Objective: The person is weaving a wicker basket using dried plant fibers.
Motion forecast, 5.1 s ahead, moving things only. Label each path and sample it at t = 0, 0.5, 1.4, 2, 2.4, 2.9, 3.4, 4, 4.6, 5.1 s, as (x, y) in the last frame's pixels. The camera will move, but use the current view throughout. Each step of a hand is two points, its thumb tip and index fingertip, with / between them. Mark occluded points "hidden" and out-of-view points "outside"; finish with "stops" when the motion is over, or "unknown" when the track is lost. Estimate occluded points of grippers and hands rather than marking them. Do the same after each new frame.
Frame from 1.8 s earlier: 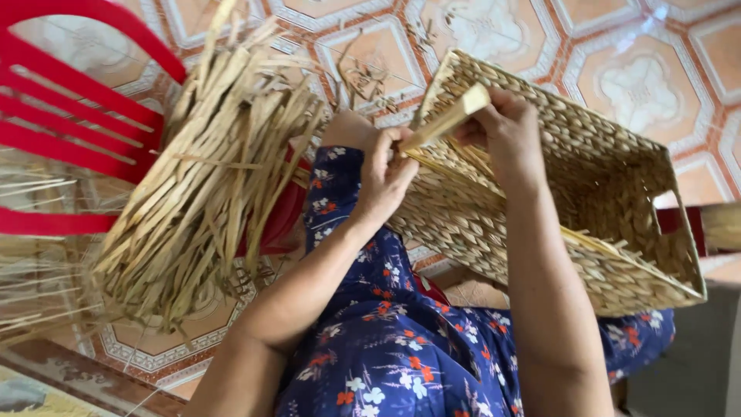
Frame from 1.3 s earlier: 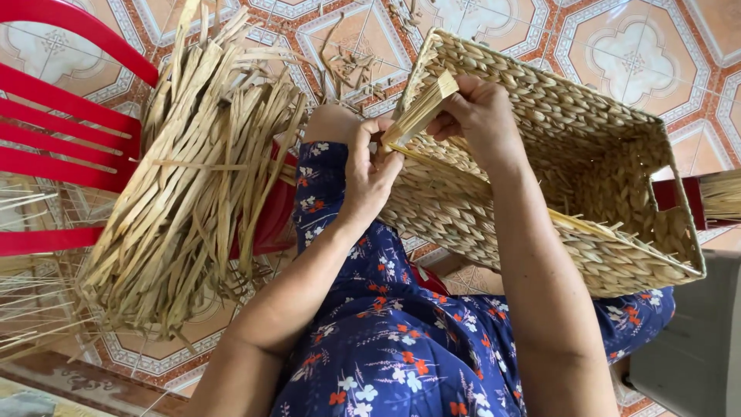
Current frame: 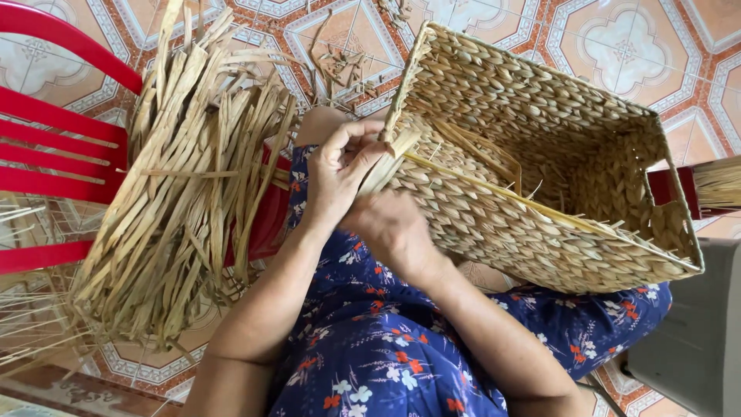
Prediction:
rectangular woven basket: (538, 164) (548, 166) (556, 167) (549, 163) (550, 163) (558, 167) stops
flat dried fiber strip: (388, 162) (361, 227) (443, 83) (431, 116) (428, 115) (422, 129) (420, 128) (388, 226) (428, 230) (451, 72)
left hand: (383, 144)/(384, 131) (384, 155)/(391, 137) (402, 139)/(392, 140) (401, 164)/(392, 150) (401, 160)/(393, 138) (396, 170)/(397, 143) (406, 146)/(393, 149) (408, 152)/(393, 152) (404, 155)/(403, 152) (411, 158)/(398, 160)
right hand: (357, 223)/(350, 218) (393, 220)/(361, 200) (487, 46)/(490, 20) (444, 84)/(433, 96) (438, 89)/(428, 98) (422, 124)/(418, 132) (400, 181)/(407, 165) (410, 204)/(403, 190) (435, 242)/(425, 265) (481, 135)/(447, 113)

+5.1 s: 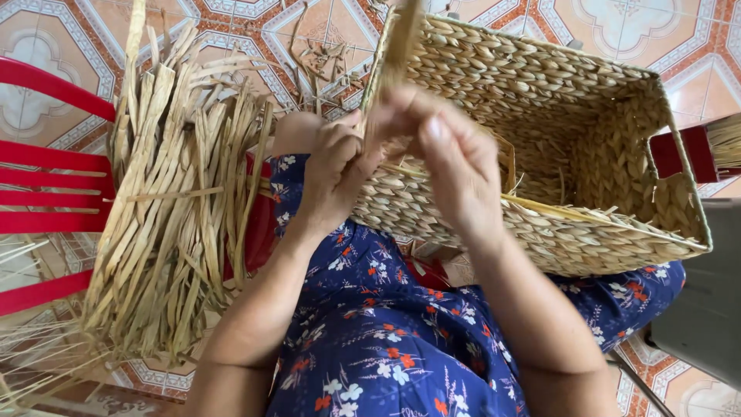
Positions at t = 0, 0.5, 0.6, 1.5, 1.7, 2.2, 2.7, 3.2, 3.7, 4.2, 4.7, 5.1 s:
flat dried fiber strip: (398, 64) (395, 105) (398, 102) (388, 135) (389, 138) (388, 135) (384, 231) (411, 232) (414, 91) (409, 120) (397, 135) (400, 148)
left hand: (380, 156)/(369, 160) (379, 166)/(368, 154) (383, 172)/(374, 150) (377, 172)/(366, 139) (371, 175)/(368, 147) (378, 152)/(366, 151) (380, 147)/(376, 143) (387, 173)/(396, 162) (387, 177)/(386, 159) (392, 177)/(384, 159) (387, 176)/(372, 150) (392, 173)/(385, 157)
right hand: (430, 129)/(393, 111) (413, 65)/(412, 60) (419, 75)/(413, 74) (396, 123)/(392, 129) (411, 141)/(413, 136) (393, 193)/(387, 180) (410, 221)/(377, 200) (407, 248)/(400, 236) (417, 66)/(428, 29) (432, 87)/(428, 77) (404, 117)/(394, 117) (396, 149)/(397, 156)

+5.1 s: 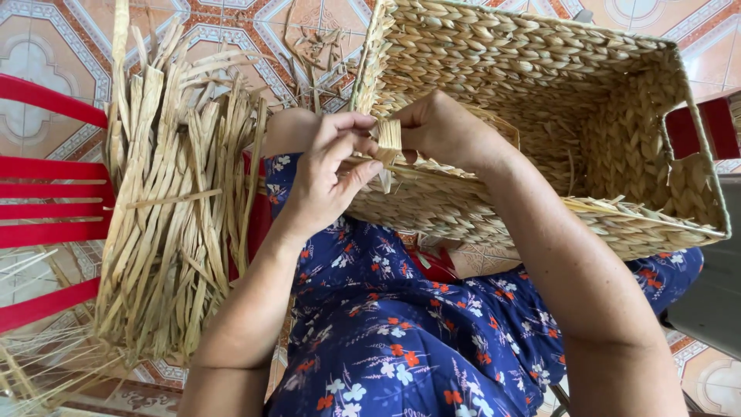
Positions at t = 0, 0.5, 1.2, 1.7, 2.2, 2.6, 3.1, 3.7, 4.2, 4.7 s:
flat dried fiber strip: (389, 139) (380, 134) (407, 212) (398, 229) (392, 101) (397, 124) (389, 140) (397, 145) (404, 194) (425, 215)
left hand: (381, 166)/(372, 150) (370, 151)/(362, 149) (374, 152)/(365, 148) (387, 174)/(385, 170) (378, 154)/(374, 157) (392, 175)/(377, 159) (386, 178)/(369, 145) (388, 161)/(376, 156) (388, 162)/(373, 152) (400, 181)/(408, 175)
right hand: (385, 140)/(388, 147) (378, 185)/(375, 167) (437, 262)/(439, 261) (424, 294)/(430, 292) (418, 95)/(377, 79) (417, 106)/(407, 96) (401, 135)/(395, 125) (408, 194)/(406, 169) (419, 234)/(423, 234) (450, 255)/(461, 259)

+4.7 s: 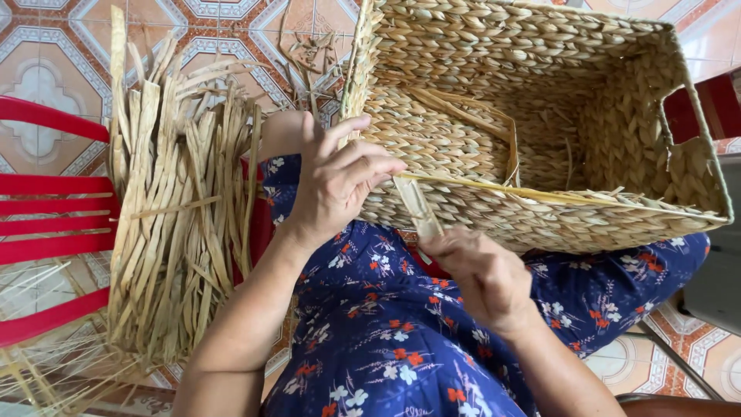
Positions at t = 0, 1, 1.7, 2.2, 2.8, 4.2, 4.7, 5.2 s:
flat dried fiber strip: (417, 208) (406, 135) (394, 147) (401, 144) (401, 152) (399, 152) (401, 156) (414, 190)
left hand: (393, 175)/(400, 169) (402, 172)/(385, 160) (391, 173)/(377, 166) (401, 177)/(383, 161) (395, 178)/(379, 160) (389, 170)/(378, 166) (387, 152)/(373, 163) (400, 162)/(398, 154)
right hand: (444, 249)/(454, 252) (427, 120)/(413, 104) (412, 128)/(408, 116) (422, 130)/(416, 122) (419, 139)/(416, 130) (417, 161)/(420, 153) (411, 184)/(408, 173) (425, 223)/(423, 225)

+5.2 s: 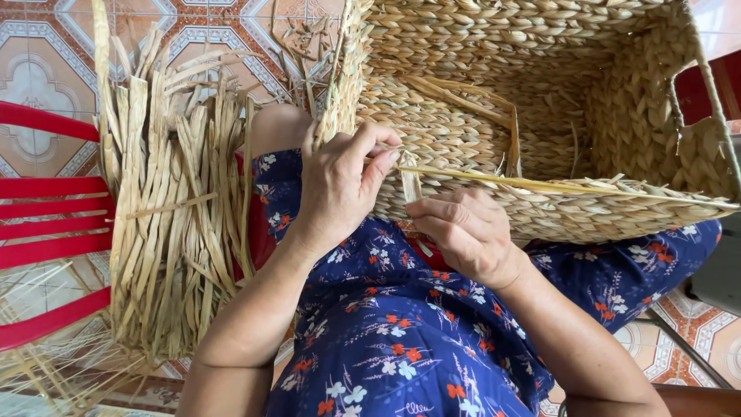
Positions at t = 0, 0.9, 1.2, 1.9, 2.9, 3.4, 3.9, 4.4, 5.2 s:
flat dried fiber strip: (411, 183) (421, 190) (409, 187) (409, 147) (409, 147) (418, 156) (419, 158) (429, 179) (428, 142)
left hand: (396, 153)/(393, 145) (392, 161)/(417, 147) (394, 163)/(413, 157) (405, 158)/(401, 156) (412, 168)/(395, 150) (405, 155)/(398, 154) (408, 146)/(399, 148) (412, 163)/(423, 157) (367, 159)/(367, 147)
right hand: (423, 217)/(421, 220) (436, 225)/(435, 231) (422, 205)/(422, 206) (428, 133)/(409, 117) (426, 134)/(424, 123) (440, 153)/(435, 142) (437, 184)/(429, 173) (437, 194)/(432, 199) (437, 124)/(440, 125)

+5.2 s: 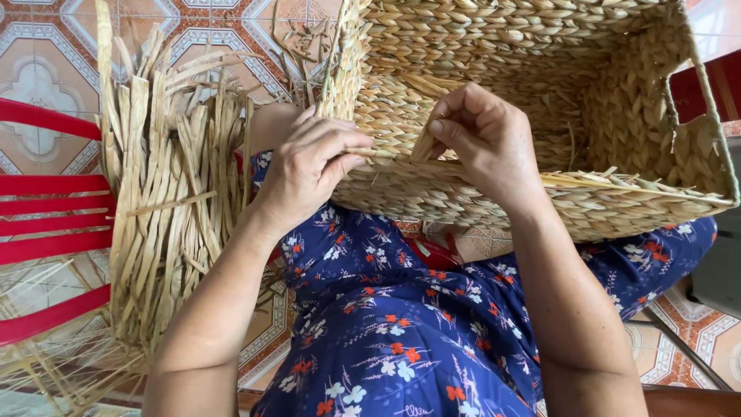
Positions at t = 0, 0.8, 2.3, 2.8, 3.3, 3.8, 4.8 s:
flat dried fiber strip: (425, 141) (423, 127) (413, 138) (412, 148) (416, 151) (431, 155) (418, 157)
left hand: (365, 159)/(365, 147) (416, 147)/(405, 153) (417, 143)/(409, 145) (415, 167)/(401, 150) (416, 161)/(402, 142) (423, 152)/(416, 144) (411, 159)/(416, 152)
right hand: (433, 124)/(436, 124) (449, 106)/(451, 103) (438, 137)/(412, 118) (424, 140)/(417, 127) (429, 147)/(428, 139) (449, 172)/(449, 149) (431, 158)/(435, 148)

